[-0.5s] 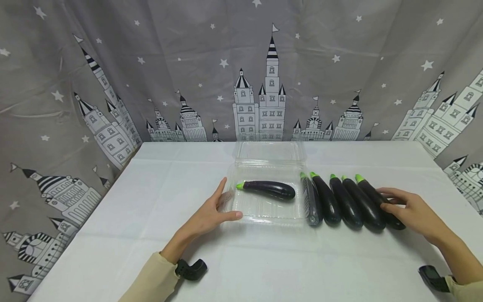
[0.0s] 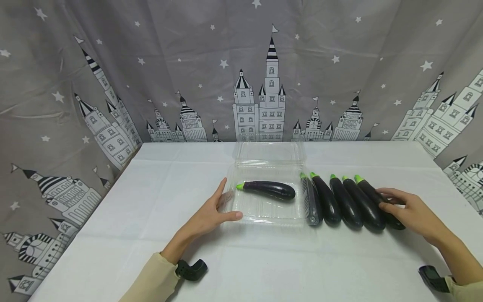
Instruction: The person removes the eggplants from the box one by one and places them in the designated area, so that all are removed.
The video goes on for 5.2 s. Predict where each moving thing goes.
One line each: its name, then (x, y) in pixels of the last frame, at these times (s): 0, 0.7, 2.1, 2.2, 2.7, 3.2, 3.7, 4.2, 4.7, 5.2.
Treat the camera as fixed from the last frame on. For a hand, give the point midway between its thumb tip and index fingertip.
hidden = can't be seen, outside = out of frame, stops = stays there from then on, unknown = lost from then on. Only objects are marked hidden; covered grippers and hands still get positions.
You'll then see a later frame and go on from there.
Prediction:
right hand: (367, 197) (367, 196) (359, 188) (354, 189) (321, 189) (296, 192) (272, 186) (260, 180) (253, 188) (251, 194)

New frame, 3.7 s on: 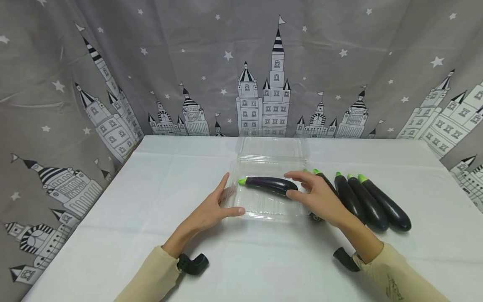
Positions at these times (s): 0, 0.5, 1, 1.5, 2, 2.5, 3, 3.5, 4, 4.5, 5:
dark purple eggplant with green stem: (271, 185) (271, 185) (271, 185) (269, 190) (269, 187) (271, 182) (270, 178) (274, 174) (301, 176) (353, 184) (388, 186)
right hand: (276, 183) (263, 176) (256, 184) (254, 190) (253, 188) (254, 179) (256, 176) (260, 173) (288, 175) (339, 181) (374, 180)

